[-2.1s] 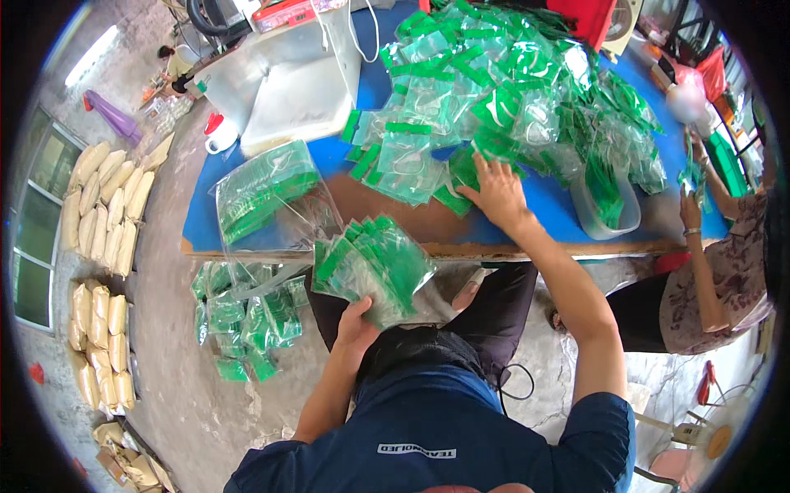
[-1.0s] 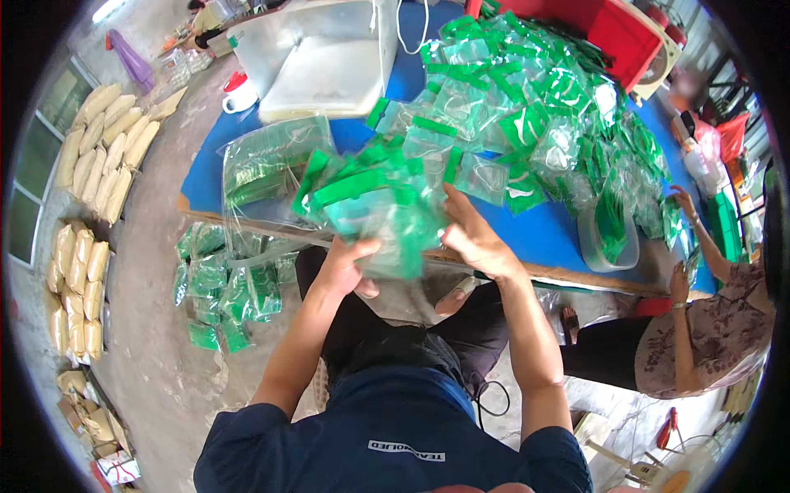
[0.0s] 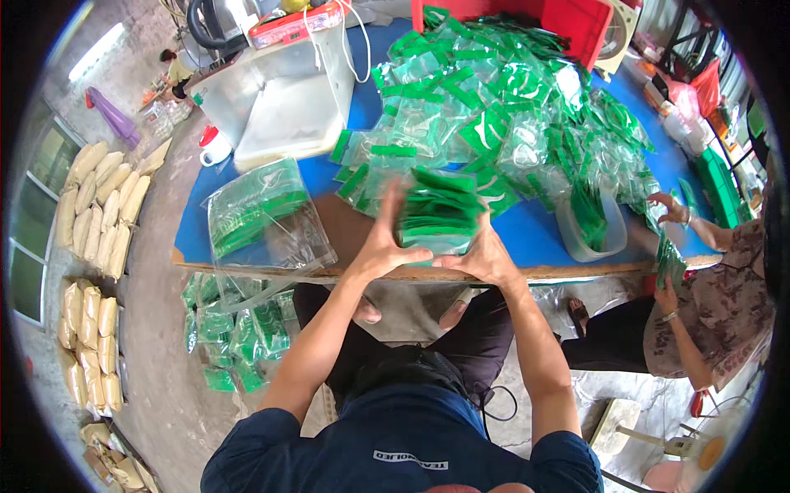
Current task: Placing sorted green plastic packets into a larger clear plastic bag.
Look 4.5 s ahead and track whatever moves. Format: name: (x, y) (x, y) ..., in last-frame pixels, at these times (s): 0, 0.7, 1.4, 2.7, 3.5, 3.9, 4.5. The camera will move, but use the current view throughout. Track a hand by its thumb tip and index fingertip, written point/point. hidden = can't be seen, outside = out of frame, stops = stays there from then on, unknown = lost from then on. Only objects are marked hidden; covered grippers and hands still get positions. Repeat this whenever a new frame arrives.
stack of green plastic packets: (439, 213) (441, 216) (439, 212) (396, 274) (433, 255) (430, 238) (302, 239)
left hand: (433, 256)/(395, 176) (436, 263)/(408, 181) (416, 180)/(419, 148) (387, 306)/(402, 267) (294, 287)/(255, 260) (261, 267)/(247, 241) (255, 229)/(249, 226)
right hand: (437, 255)/(467, 197) (435, 259)/(462, 203) (433, 253)/(464, 202) (430, 265)/(367, 300) (436, 290)/(477, 230) (432, 269)/(484, 201) (300, 240)/(309, 231)

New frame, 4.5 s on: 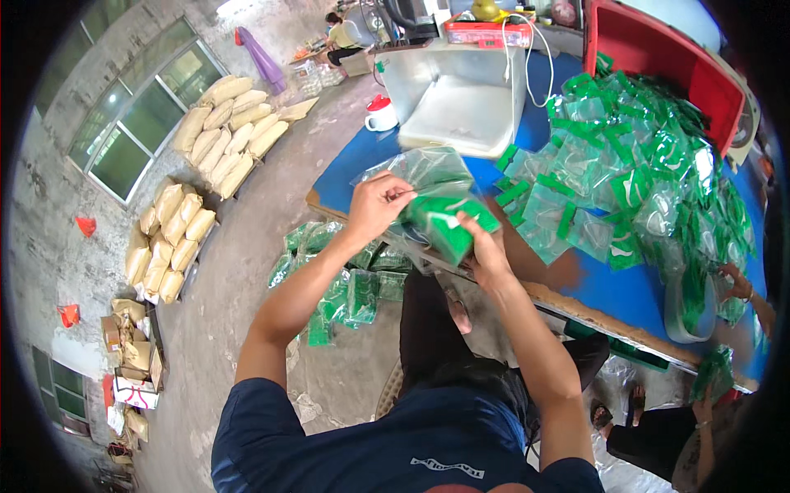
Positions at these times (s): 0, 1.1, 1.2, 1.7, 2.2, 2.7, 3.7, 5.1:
large clear plastic bag of packets: (422, 187) (444, 208) (447, 210) (455, 208) (466, 221) (463, 214) (458, 215) (463, 221)
left hand: (414, 195)/(409, 191) (410, 179)/(422, 168) (410, 179)/(422, 168) (429, 205)/(436, 175) (446, 219)/(455, 156) (431, 285)/(417, 271) (406, 297)/(398, 290) (401, 272)/(412, 263)
right hand: (452, 221)/(458, 218) (469, 197)/(491, 195) (470, 196)/(488, 197) (455, 243)/(470, 201) (445, 256)/(445, 247) (447, 255)/(441, 243) (419, 298)/(417, 286) (545, 273)/(534, 262)

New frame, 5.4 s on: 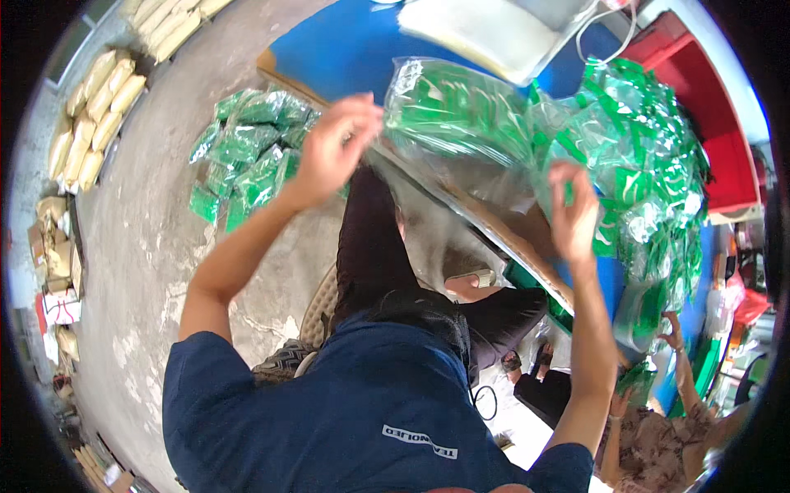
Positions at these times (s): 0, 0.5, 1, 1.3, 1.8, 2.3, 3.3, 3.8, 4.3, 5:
large clear plastic bag of packets: (459, 129) (482, 98) (473, 74) (448, 115) (438, 142) (436, 152) (267, 144) (232, 155) hidden hidden
left hand: (378, 129)/(381, 122) (380, 1)/(383, 7) outside (346, 54)/(344, 65) (351, 110)/(345, 130) (386, 116)/(341, 105) (247, 173)/(273, 167) (330, 180)/(344, 188) (370, 174)/(385, 183) (471, 224)/(467, 212)
right hand: (551, 176)/(555, 171) (606, 93)/(601, 96) (597, 63)/(592, 67) (558, 122)/(545, 139) (510, 160)/(501, 181) (487, 124)/(528, 119) outside (641, 471)/(655, 452) (598, 255)/(593, 247) (523, 237)/(541, 209)

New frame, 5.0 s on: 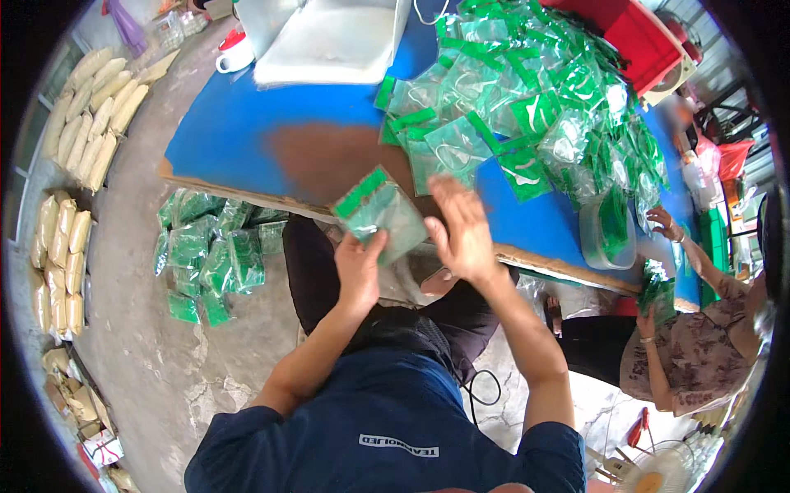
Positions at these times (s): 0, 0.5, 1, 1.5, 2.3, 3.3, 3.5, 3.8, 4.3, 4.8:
stack of green plastic packets: (380, 216) (356, 216) (357, 218) (318, 230) (330, 221) (357, 225) (349, 229) (350, 212) (326, 219) (341, 218)
left hand: (380, 231)/(374, 222) (361, 239)/(363, 232) (365, 237)/(369, 225) (324, 252)/(327, 229) (328, 239)/(331, 208) (356, 245)/(356, 223) (349, 251)/(358, 232) (350, 238)/(352, 220) (327, 246)/(332, 225) (343, 249)/(355, 229)
right hand: (428, 220)/(434, 185) (422, 216)/(431, 181) (426, 188)/(425, 163) (367, 228)/(375, 176) (459, 126)/(459, 98) (404, 248)/(397, 222) (437, 196)/(441, 168) (404, 185)/(403, 160) (371, 200)/(370, 177) (393, 238)/(384, 215)

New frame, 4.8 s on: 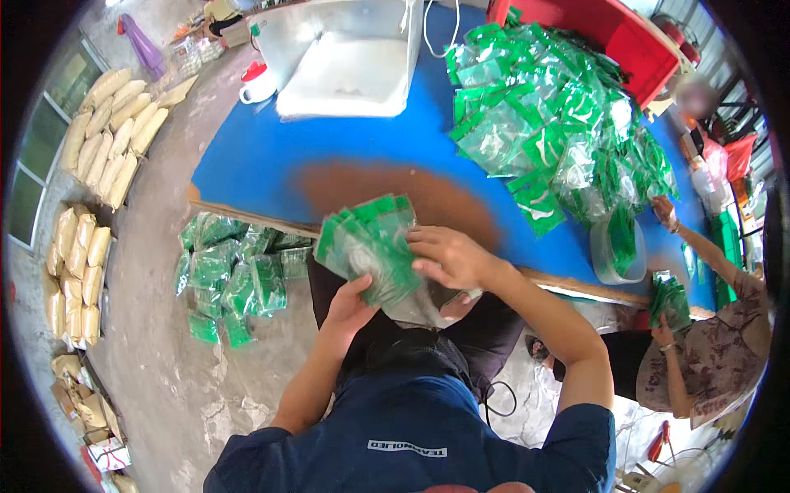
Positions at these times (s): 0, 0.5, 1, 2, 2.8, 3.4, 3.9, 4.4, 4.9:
stack of green plastic packets: (368, 250) (378, 248) (375, 253) (413, 224) (450, 190) (424, 192) (401, 179) (375, 239) (375, 260)
left hand: (370, 279)/(381, 261) (374, 276)/(382, 260) (369, 279)/(376, 261) (413, 259)/(413, 229) (447, 232)/(429, 164) (433, 228)/(435, 195) (407, 204)/(402, 178) (363, 260)/(395, 244) (369, 290)/(384, 263)
right hand: (418, 269)/(409, 248) (433, 201)/(435, 186) (461, 158)/(472, 137) (442, 265)/(468, 210) (445, 227)/(470, 181) (431, 235)/(455, 183) (470, 171)/(496, 143) (461, 196)/(458, 198) (434, 233)/(441, 204)

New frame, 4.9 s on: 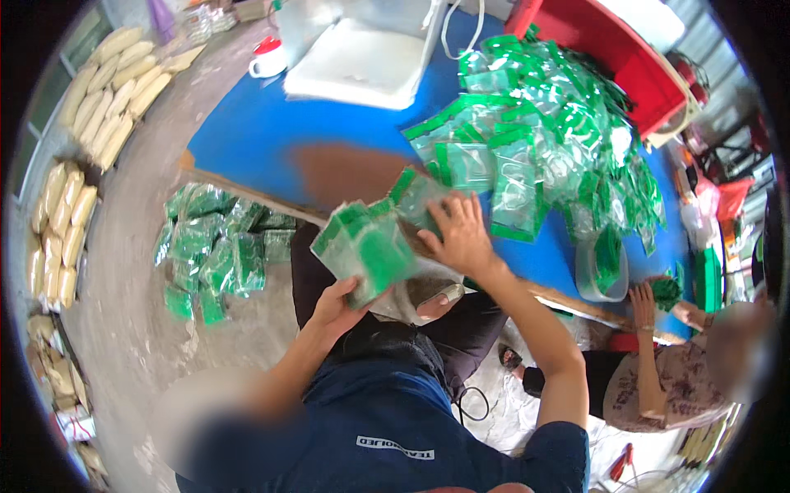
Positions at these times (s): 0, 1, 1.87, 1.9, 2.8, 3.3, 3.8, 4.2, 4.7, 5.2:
stack of green plastic packets: (363, 249) (366, 249) (337, 244) (335, 244) (358, 247) (360, 243) (378, 243) (386, 245) (365, 235) (418, 178)
left hand: (354, 278)/(371, 253) (359, 274)/(372, 255) (329, 275)/(336, 248) (325, 278)/(332, 248) (342, 275)/(364, 251) (345, 276)/(366, 251) (355, 277)/(370, 254) (357, 279)/(380, 259) (327, 267)/(351, 250) (415, 226)/(409, 173)
right hand: (425, 229)/(436, 201) (451, 223)/(445, 203) (409, 234)/(410, 212) (408, 245)/(405, 225) (411, 254)/(412, 242) (421, 247)/(424, 243) (474, 272)/(484, 250) (525, 243)/(535, 239) (462, 226)/(472, 209) (441, 236)/(489, 166)

